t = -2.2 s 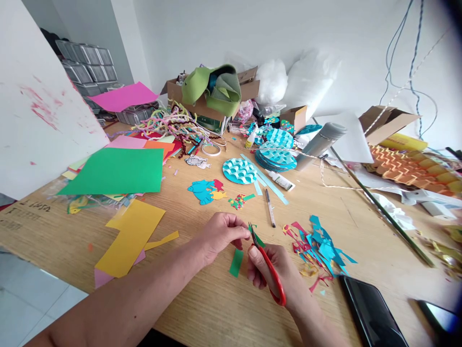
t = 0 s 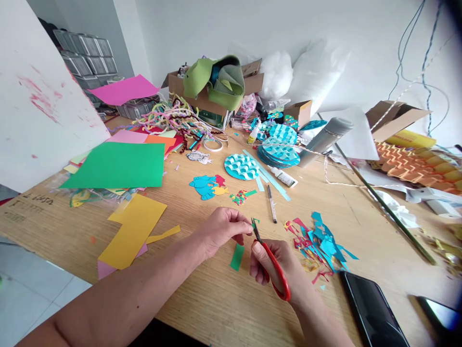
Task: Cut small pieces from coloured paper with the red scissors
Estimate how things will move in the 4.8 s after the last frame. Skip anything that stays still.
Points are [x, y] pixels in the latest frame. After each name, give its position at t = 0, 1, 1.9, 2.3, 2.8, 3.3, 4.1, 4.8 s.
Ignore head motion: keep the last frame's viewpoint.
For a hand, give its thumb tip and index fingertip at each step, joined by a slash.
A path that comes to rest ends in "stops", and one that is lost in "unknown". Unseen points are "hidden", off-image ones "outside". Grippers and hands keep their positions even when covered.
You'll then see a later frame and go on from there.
red scissors: [273, 261] [272, 261] [273, 261] [272, 261] [273, 261] [272, 261] [272, 260] [279, 250]
small green paper strip: [255, 227] [255, 228] [254, 227] [254, 228] [254, 229] [254, 231] [257, 234] [236, 236]
left hand: [256, 228]/[251, 229] [257, 230]/[252, 229] [256, 229]/[251, 229] [256, 230]/[251, 230] [255, 229]/[250, 228] [252, 230]/[249, 230] [253, 229]/[250, 229] [228, 221]/[226, 226]
right hand: [244, 246]/[251, 270] [243, 249]/[252, 270] [244, 249]/[253, 270] [244, 249]/[252, 271] [244, 249]/[253, 270] [243, 250]/[255, 271] [244, 249]/[256, 272] [253, 236]/[262, 261]

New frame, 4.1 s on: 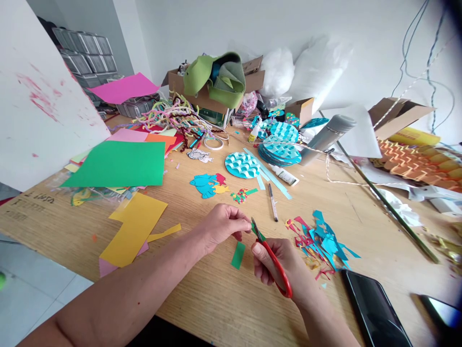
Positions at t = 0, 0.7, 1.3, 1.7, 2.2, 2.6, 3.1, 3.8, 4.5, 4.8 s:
red scissors: [273, 258] [280, 249] [284, 246] [285, 245] [292, 240] [290, 243] [291, 243] [271, 257] stops
small green paper strip: [258, 232] [237, 235] [239, 238] [239, 229] [261, 229] [258, 230] [257, 229] [256, 220] stops
left hand: [254, 227]/[250, 228] [229, 219]/[227, 224] [236, 234]/[242, 235] [243, 229]/[245, 234] [251, 228]/[262, 236] [255, 231]/[265, 220] [259, 233]/[253, 228] [260, 226]/[251, 221] [259, 226]/[252, 226] [260, 226]/[252, 225]
right hand: [245, 247]/[257, 270] [254, 235]/[263, 260] [260, 226]/[264, 254] [262, 225]/[264, 253] [271, 223]/[262, 236] [262, 231]/[263, 241] [272, 225]/[267, 231] [246, 245]/[253, 261] [247, 242]/[250, 262] [248, 241]/[251, 263]

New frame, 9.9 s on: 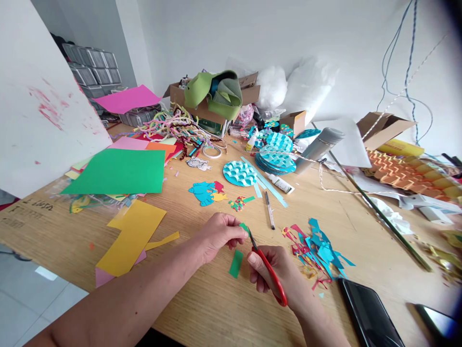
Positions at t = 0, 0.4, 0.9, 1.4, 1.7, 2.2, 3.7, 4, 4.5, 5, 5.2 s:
small green paper strip: [244, 227] [244, 229] [247, 227] [246, 228] [248, 228] [250, 228] [254, 231] [255, 232] stops

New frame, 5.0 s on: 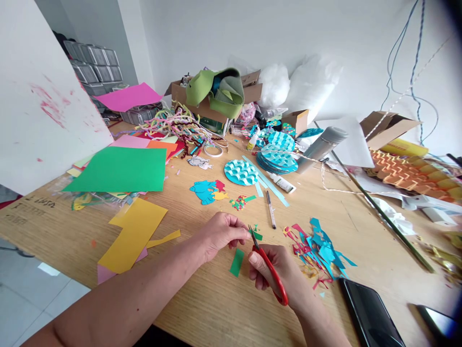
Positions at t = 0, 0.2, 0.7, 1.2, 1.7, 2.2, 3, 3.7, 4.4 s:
red scissors: [269, 265] [269, 265] [270, 264] [269, 264] [270, 264] [270, 265] [270, 265] [278, 258] [284, 251]
small green paper strip: [257, 235] [257, 235] [257, 236] [256, 236] [254, 232] [253, 232] [250, 231] [241, 221] [255, 225]
left hand: [253, 235]/[247, 236] [252, 236]/[247, 236] [253, 233]/[247, 235] [253, 236]/[248, 237] [253, 235]/[248, 236] [251, 235]/[247, 235] [252, 234]/[247, 232] [239, 225]/[240, 227] [249, 229]/[255, 225]
right hand: [242, 257]/[253, 272] [243, 257]/[254, 273] [243, 255]/[254, 273] [242, 256]/[253, 273] [243, 256]/[254, 275] [242, 257]/[254, 274] [242, 257]/[254, 274] [252, 243]/[260, 268] [257, 234]/[258, 243]

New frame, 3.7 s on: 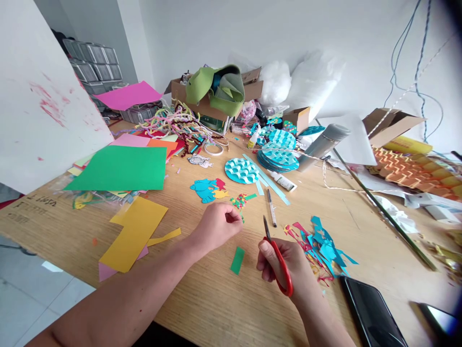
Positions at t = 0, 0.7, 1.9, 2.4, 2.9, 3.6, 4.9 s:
red scissors: [279, 256] [284, 249] [286, 253] [278, 259] [270, 263] stops
small green paper strip: [242, 219] [255, 223] [258, 233] [253, 243] [247, 216] [252, 228] [252, 229]
left hand: [240, 224]/[241, 225] [250, 227]/[256, 223] [259, 237]/[255, 238] [258, 239]/[252, 239] [246, 217]/[240, 215] [250, 228]/[245, 225] [257, 235]/[248, 232]
right hand: [252, 241]/[260, 266] [257, 232]/[259, 241] [259, 234]/[260, 247] [250, 244]/[256, 254] [245, 248]/[254, 269] [244, 248]/[254, 269] [245, 248]/[250, 268]

